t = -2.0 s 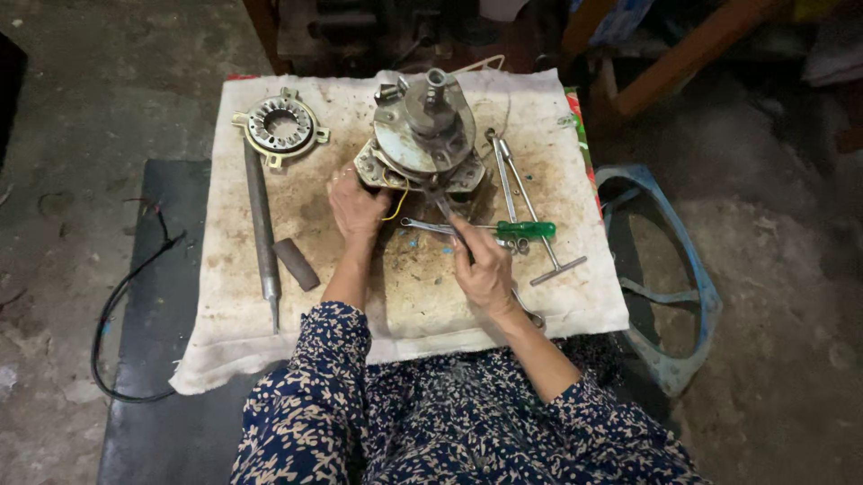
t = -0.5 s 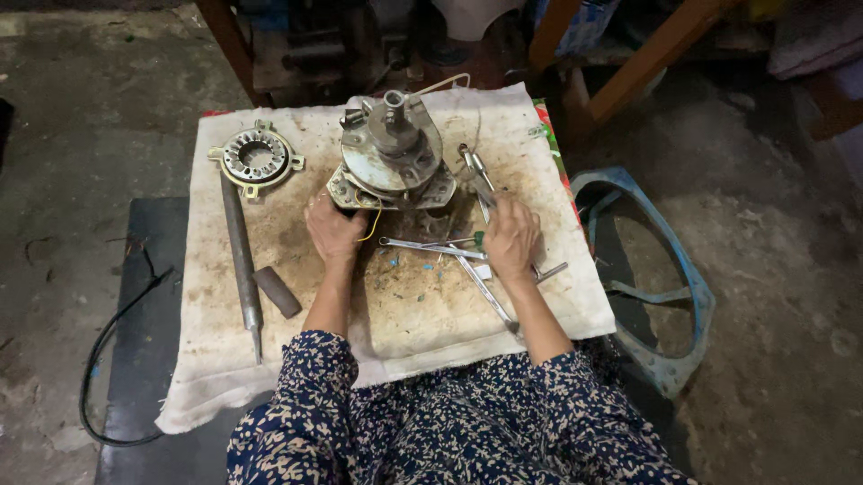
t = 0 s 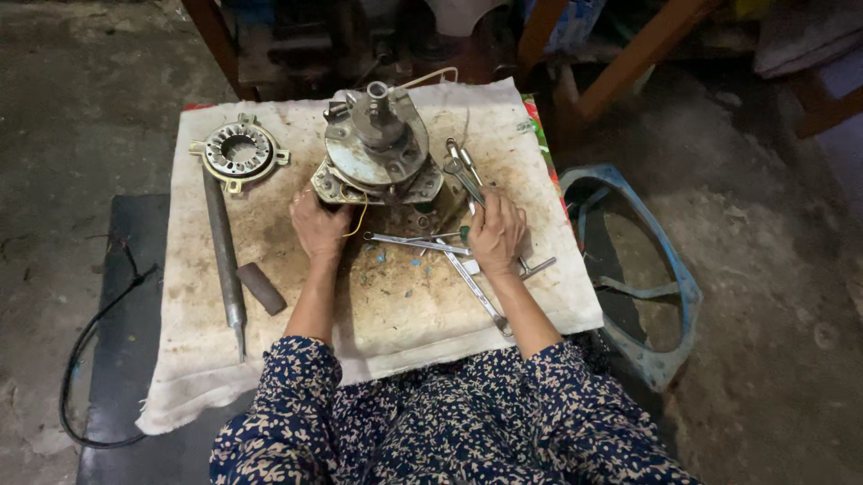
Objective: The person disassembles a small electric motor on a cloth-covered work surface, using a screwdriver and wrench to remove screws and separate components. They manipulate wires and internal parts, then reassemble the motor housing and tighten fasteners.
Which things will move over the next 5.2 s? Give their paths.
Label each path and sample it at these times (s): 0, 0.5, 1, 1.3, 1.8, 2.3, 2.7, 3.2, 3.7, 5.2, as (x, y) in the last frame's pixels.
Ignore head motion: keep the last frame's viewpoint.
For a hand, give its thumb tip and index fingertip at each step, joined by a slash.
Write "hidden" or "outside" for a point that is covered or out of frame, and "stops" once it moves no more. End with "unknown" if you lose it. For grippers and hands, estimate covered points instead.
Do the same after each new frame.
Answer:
open-ended steel wrench: (473, 189) (472, 189) (473, 189) (473, 187) (475, 189) (468, 195) (472, 203) (477, 213) stops
left hand: (350, 201)/(324, 180) (356, 204)/(328, 191) (364, 207)/(359, 187) (358, 196)/(353, 180) (348, 190)/(343, 178) (357, 198)/(346, 182) (356, 200)/(346, 187) (354, 201)/(345, 186) (357, 200)/(338, 185) (388, 190)/(317, 141)
right hand: (479, 204)/(483, 188) (478, 204)/(483, 188) (478, 202)/(483, 190) (477, 201)/(483, 189) (481, 201)/(485, 189) (470, 207)/(477, 192) (431, 195)/(444, 158) (422, 203)/(451, 161) (433, 198)/(450, 162) (427, 208)/(450, 165)

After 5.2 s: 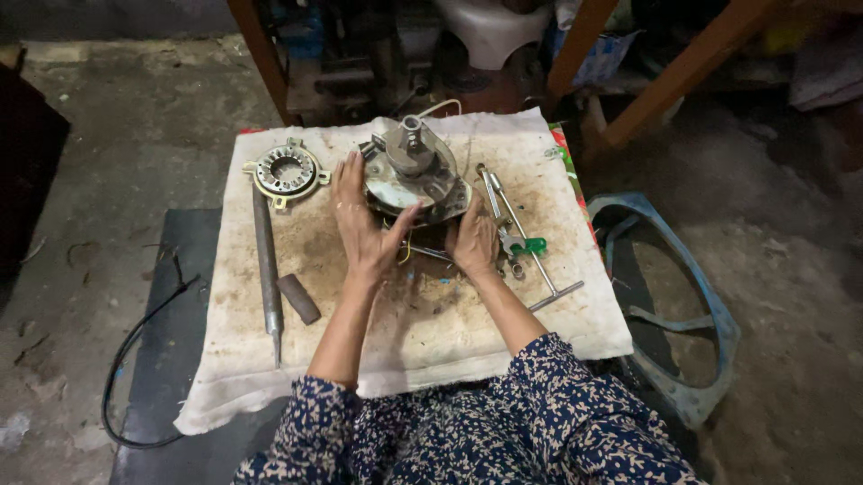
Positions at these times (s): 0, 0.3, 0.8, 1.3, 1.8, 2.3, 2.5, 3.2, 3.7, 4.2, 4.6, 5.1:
left hand: (417, 206)/(355, 158) (448, 168)/(392, 88) (437, 171)/(392, 91) (435, 177)/(388, 91) (447, 166)/(375, 105) (425, 176)/(386, 83) (441, 169)/(374, 107) (444, 168)/(382, 112) (430, 182)/(387, 89) (427, 181)/(390, 83) (442, 169)/(371, 104) (439, 178)/(380, 102)

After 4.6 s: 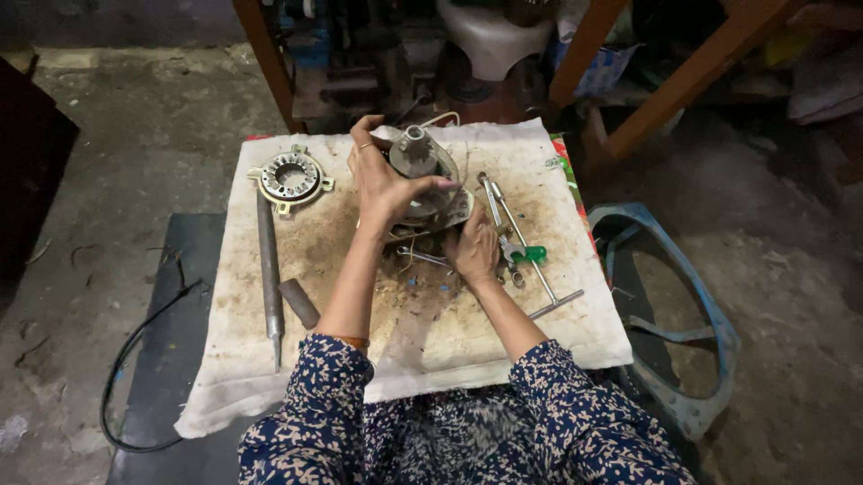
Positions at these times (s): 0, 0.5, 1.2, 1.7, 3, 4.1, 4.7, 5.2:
left hand: (447, 181)/(376, 116) (443, 189)/(386, 115) (446, 177)/(381, 129) (347, 202)/(319, 183) (352, 223)/(355, 214) stops
right hand: (450, 228)/(476, 194) (452, 228)/(477, 196) (450, 223)/(480, 192) (477, 209)/(489, 180) (404, 164)/(413, 130) (418, 152)/(406, 124) (410, 175)/(398, 122) (395, 141)/(425, 134)

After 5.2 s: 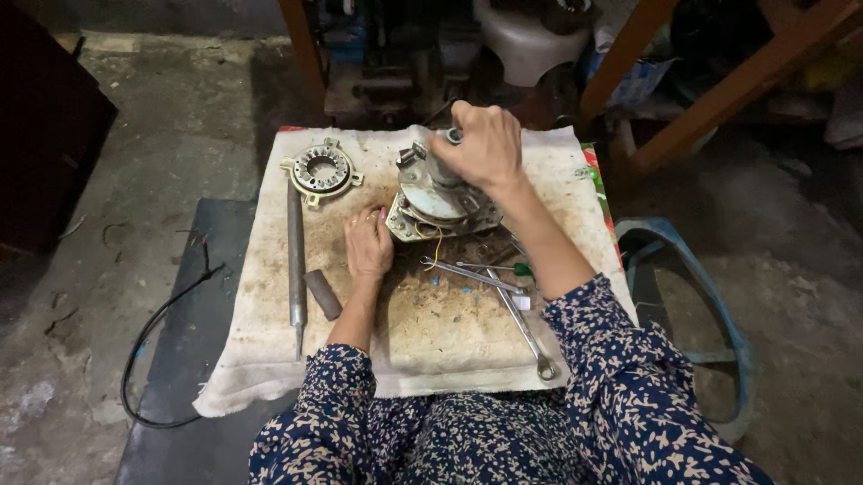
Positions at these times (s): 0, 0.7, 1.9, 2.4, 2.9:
round metal hub with tubular stem: (446, 158) (449, 156) (448, 149) (480, 133) (493, 210)
right hand: (432, 137)/(461, 133) (451, 155)/(434, 121) (445, 104)/(468, 110) (496, 96)/(504, 129) (528, 191)/(497, 181)

